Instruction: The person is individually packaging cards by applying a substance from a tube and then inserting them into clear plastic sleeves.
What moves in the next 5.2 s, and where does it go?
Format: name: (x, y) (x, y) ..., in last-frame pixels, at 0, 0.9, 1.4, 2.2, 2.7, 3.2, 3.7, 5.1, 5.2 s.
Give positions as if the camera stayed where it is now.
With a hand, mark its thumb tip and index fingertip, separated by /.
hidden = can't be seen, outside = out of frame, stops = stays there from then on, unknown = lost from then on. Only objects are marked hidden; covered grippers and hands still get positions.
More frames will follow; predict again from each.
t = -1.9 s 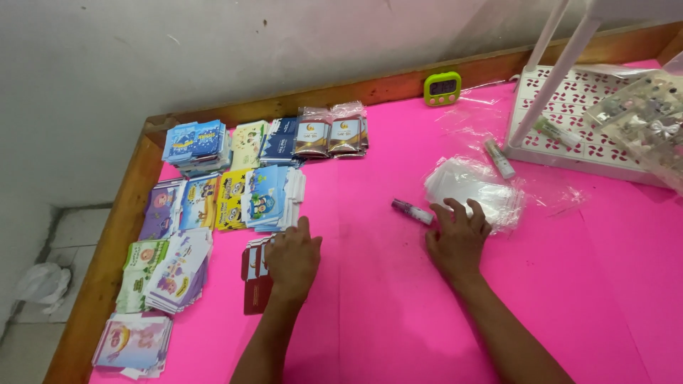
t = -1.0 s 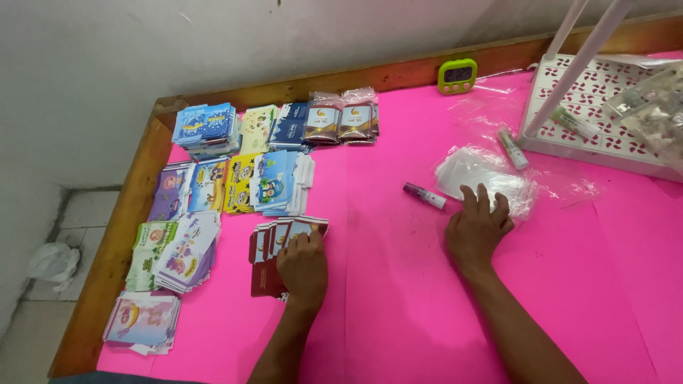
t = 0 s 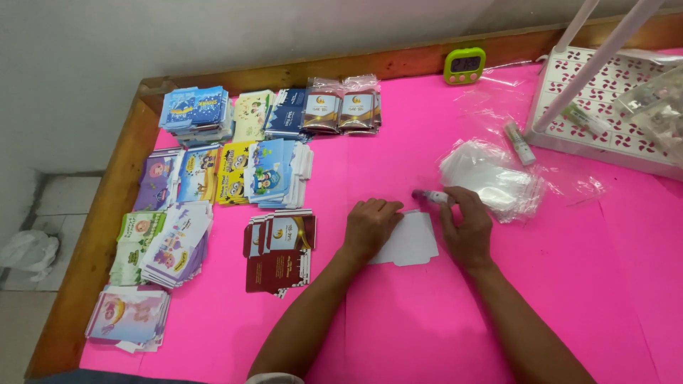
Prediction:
maroon and white card envelope: (406, 239) (401, 250) (405, 247) (406, 244) (407, 244) (407, 244) (408, 243) (391, 232) (392, 233)
purple glue stick: (431, 197) (404, 207) (420, 207) (437, 213) (437, 232) (436, 253) (466, 190) (423, 187) (421, 187)
left hand: (398, 212)/(401, 206) (403, 229)/(399, 212) (403, 229)/(408, 199) (406, 224)/(411, 214) (409, 225)/(420, 223) (407, 223)/(413, 212) (410, 221)/(406, 224) (386, 217)/(388, 214) (384, 217)/(388, 215)
right hand: (444, 201)/(444, 189) (403, 214)/(395, 203) (418, 216)/(409, 204) (434, 218)/(441, 196) (433, 238)/(431, 223) (430, 263)/(429, 248) (468, 205)/(481, 189) (416, 197)/(430, 178) (431, 201)/(439, 181)

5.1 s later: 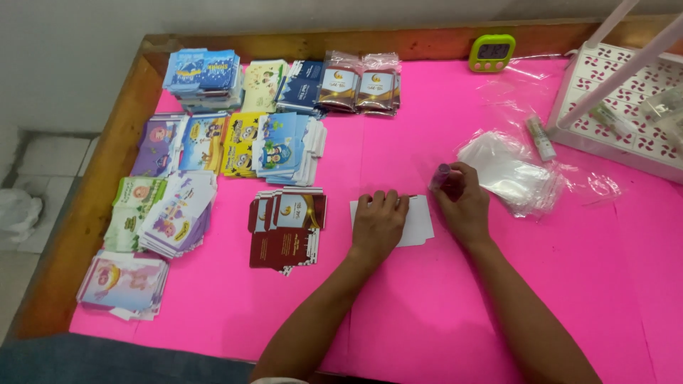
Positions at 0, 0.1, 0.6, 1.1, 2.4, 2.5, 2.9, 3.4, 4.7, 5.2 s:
maroon and white card envelope: (403, 221) (404, 222) (401, 223) (404, 226) (399, 228) (400, 229) (401, 229) (399, 229) (383, 244) (394, 244)
left hand: (399, 205)/(401, 202) (397, 205)/(400, 203) (404, 205)/(411, 199) (407, 210)/(414, 206) (400, 206)/(416, 200) (401, 207)/(412, 204) (402, 208)/(410, 206) (395, 202)/(393, 198) (385, 204)/(370, 204) (390, 225)/(398, 209)
right hand: (432, 187)/(450, 168) (446, 193)/(457, 172) (431, 224)/(434, 218) (437, 223)/(433, 213) (425, 226)/(421, 213) (427, 226)/(422, 217) (420, 231)/(420, 226) (420, 231)/(421, 219) (404, 249)/(404, 231) (421, 232)/(410, 211)

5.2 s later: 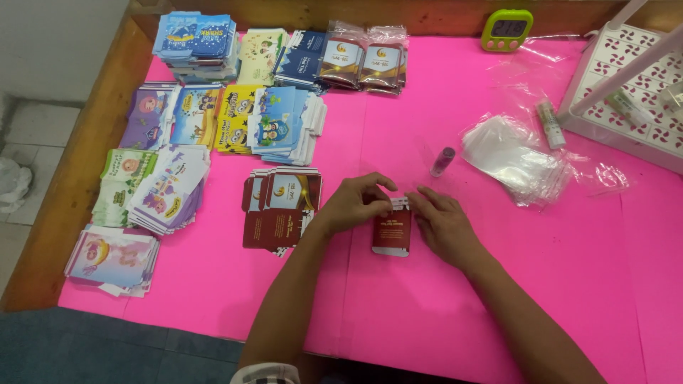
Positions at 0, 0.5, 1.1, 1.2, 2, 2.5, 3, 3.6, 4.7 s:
maroon and white card envelope: (392, 227) (392, 230) (391, 228) (391, 228) (391, 228) (410, 212) (405, 197) (402, 199) (396, 196)
left hand: (388, 207)/(398, 192) (390, 218)/(401, 207) (381, 230)/(393, 174) (378, 238)/(393, 181) (390, 220)/(395, 203) (403, 215)/(401, 167) (394, 202)/(398, 164) (387, 201)/(401, 170) (395, 192)/(400, 189)
right hand: (419, 216)/(410, 195) (401, 234)/(402, 214) (398, 240)/(398, 217) (398, 240)/(397, 218) (398, 240)/(400, 216) (424, 209)/(427, 209) (457, 197)/(447, 194) (502, 176)/(503, 174) (399, 231)/(397, 217)

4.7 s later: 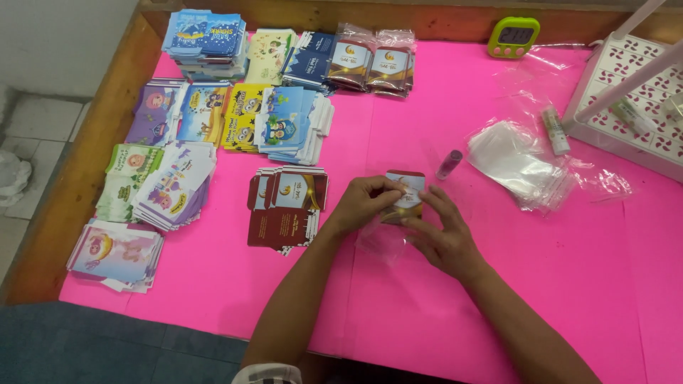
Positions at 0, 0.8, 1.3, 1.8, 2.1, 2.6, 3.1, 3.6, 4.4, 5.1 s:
maroon and white card envelope: (403, 198) (407, 206) (410, 191) (406, 190) (403, 177) (404, 191) (407, 198) (404, 199) (395, 214) (395, 217)
clear plastic sleeve: (386, 229) (406, 238) (405, 238) (406, 242) (405, 242) (415, 247) (420, 246) (422, 246) (432, 246) (438, 253)
left hand: (403, 194)/(407, 191) (407, 207)/(405, 206) (409, 208)/(410, 196) (408, 205)/(409, 199) (396, 185)/(405, 176) (396, 201)/(400, 163) (392, 204)/(398, 194) (395, 203)/(401, 164) (396, 201)/(398, 186) (395, 203)/(399, 187)
right hand: (406, 232)/(404, 219) (427, 212)/(426, 207) (424, 213)/(425, 212) (427, 214)/(425, 212) (426, 215)/(425, 213) (425, 217)/(426, 212) (427, 218)/(434, 195) (427, 217)/(430, 205) stops

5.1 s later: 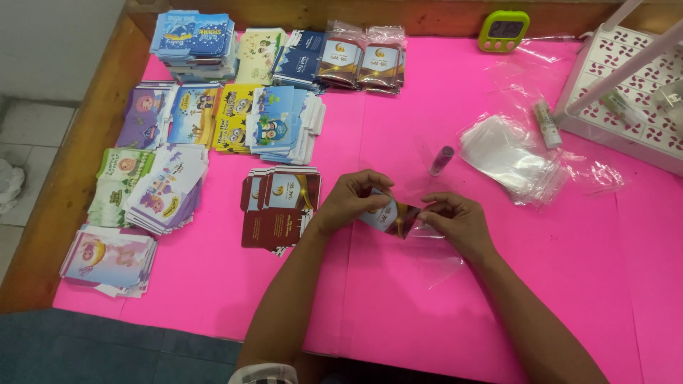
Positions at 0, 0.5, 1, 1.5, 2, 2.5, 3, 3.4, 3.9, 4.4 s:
maroon and white card envelope: (388, 215) (397, 224) (404, 193) (414, 208) (414, 216) (412, 220) (416, 229) (408, 224) (408, 219) (405, 191)
clear plastic sleeve: (432, 250) (425, 237) (418, 227) (420, 228) (418, 225) (414, 223) (414, 222) (407, 218) (407, 212) (407, 184)
left hand: (388, 201)/(392, 184) (399, 211)/(405, 196) (393, 186)/(394, 162) (403, 209)/(408, 177) (403, 197)/(405, 186) (402, 198)/(405, 187) (407, 209)/(411, 200) (399, 201)/(407, 194) (400, 203)/(403, 168) (388, 199)/(388, 153)
right hand: (420, 218)/(424, 198) (416, 221)/(418, 203) (426, 210)/(434, 176) (428, 205)/(440, 175) (417, 220)/(423, 181) (418, 228)/(419, 183) (419, 225)/(422, 183) (421, 216)/(418, 198) (423, 212)/(420, 207) (417, 212)/(424, 188)

